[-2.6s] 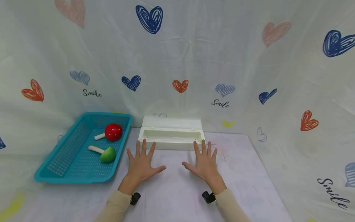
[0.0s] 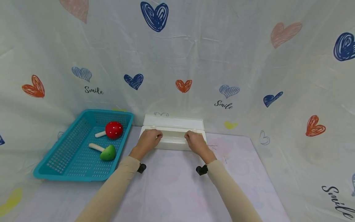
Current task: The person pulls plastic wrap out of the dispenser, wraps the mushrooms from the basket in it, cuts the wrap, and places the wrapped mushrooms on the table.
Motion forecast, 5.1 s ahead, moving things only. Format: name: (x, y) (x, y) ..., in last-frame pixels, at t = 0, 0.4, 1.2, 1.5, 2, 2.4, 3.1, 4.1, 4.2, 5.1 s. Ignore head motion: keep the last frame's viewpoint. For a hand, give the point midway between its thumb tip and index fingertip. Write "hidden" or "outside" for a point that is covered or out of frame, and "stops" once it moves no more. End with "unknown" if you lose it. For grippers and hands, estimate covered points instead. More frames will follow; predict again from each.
left hand: (160, 137) (155, 139) (152, 136) (152, 135) (152, 137) (153, 138) (154, 142) (144, 128) (145, 129) (147, 131)
right hand: (184, 138) (184, 139) (189, 138) (191, 137) (190, 141) (191, 141) (190, 141) (192, 135) (192, 137) (199, 134)

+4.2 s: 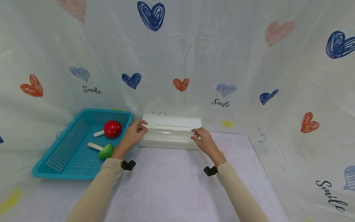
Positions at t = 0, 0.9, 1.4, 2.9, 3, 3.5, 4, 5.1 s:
clear plastic wrap sheet: (170, 132) (172, 133) (173, 132) (172, 153) (172, 156) (171, 162) (171, 163) (168, 165)
left hand: (144, 127) (145, 130) (144, 127) (144, 160) (143, 167) (144, 178) (144, 174) (136, 185)
right hand: (190, 135) (196, 132) (200, 131) (202, 161) (200, 166) (194, 173) (195, 175) (189, 173)

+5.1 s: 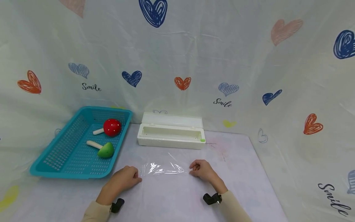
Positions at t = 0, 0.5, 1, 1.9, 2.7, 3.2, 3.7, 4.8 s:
green toy mushroom with white stem: (103, 149) (103, 149) (103, 149) (103, 149) (104, 150) (105, 149) (106, 135) (165, 143)
left hand: (136, 184) (134, 168) (111, 141) (95, 132) (94, 146) (92, 146) (91, 133) (151, 142)

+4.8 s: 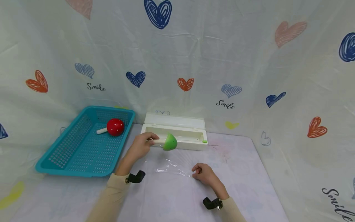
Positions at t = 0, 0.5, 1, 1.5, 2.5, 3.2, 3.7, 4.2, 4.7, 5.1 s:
green toy mushroom with white stem: (167, 142) (176, 154) (181, 159) (181, 159) (181, 160) (180, 160) (180, 160) stops
clear plastic wrap sheet: (170, 164) (170, 164) (170, 164) (170, 164) (175, 159) (174, 157) (174, 157) (173, 158) (170, 160) (169, 161)
left hand: (153, 142) (164, 155) (170, 159) (170, 161) (170, 163) (170, 164) (170, 165) (170, 163) (159, 162) (156, 173)
right hand: (192, 176) (191, 176) (191, 176) (196, 182) (195, 158) (183, 152) (184, 150) (182, 154) stops

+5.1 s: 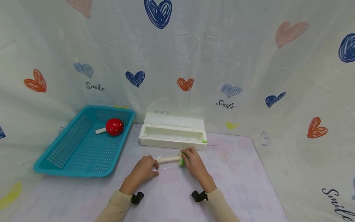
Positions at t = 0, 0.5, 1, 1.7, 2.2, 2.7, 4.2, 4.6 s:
green toy mushroom with white stem: (177, 160) (178, 159) (178, 159) (179, 156) (179, 155) (180, 154) (182, 141) (184, 137)
clear plastic wrap sheet: (169, 161) (170, 159) (171, 157) (172, 155) (172, 154) (172, 150) (175, 142) (176, 139)
left hand: (155, 173) (157, 162) (160, 155) (161, 159) (159, 158) (161, 158) (160, 145) (160, 141)
right hand: (180, 155) (179, 155) (180, 155) (180, 158) (180, 157) (181, 155) (184, 143) (185, 139)

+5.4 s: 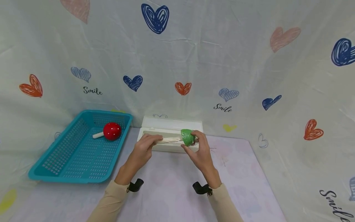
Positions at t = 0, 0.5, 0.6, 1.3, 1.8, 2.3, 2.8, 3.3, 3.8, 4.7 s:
green toy mushroom with white stem: (183, 138) (179, 157) (179, 160) (175, 155) (175, 157) (175, 158) stops
clear plastic wrap sheet: (175, 141) (172, 158) (172, 160) (169, 156) (170, 158) stops
left hand: (156, 142) (155, 162) (154, 164) (156, 160) (156, 162) (157, 165) (161, 164) (172, 153) (186, 146) (201, 146)
right hand: (185, 141) (181, 159) (180, 160) (177, 154) (178, 155) (179, 158) (182, 156) (197, 144) stops

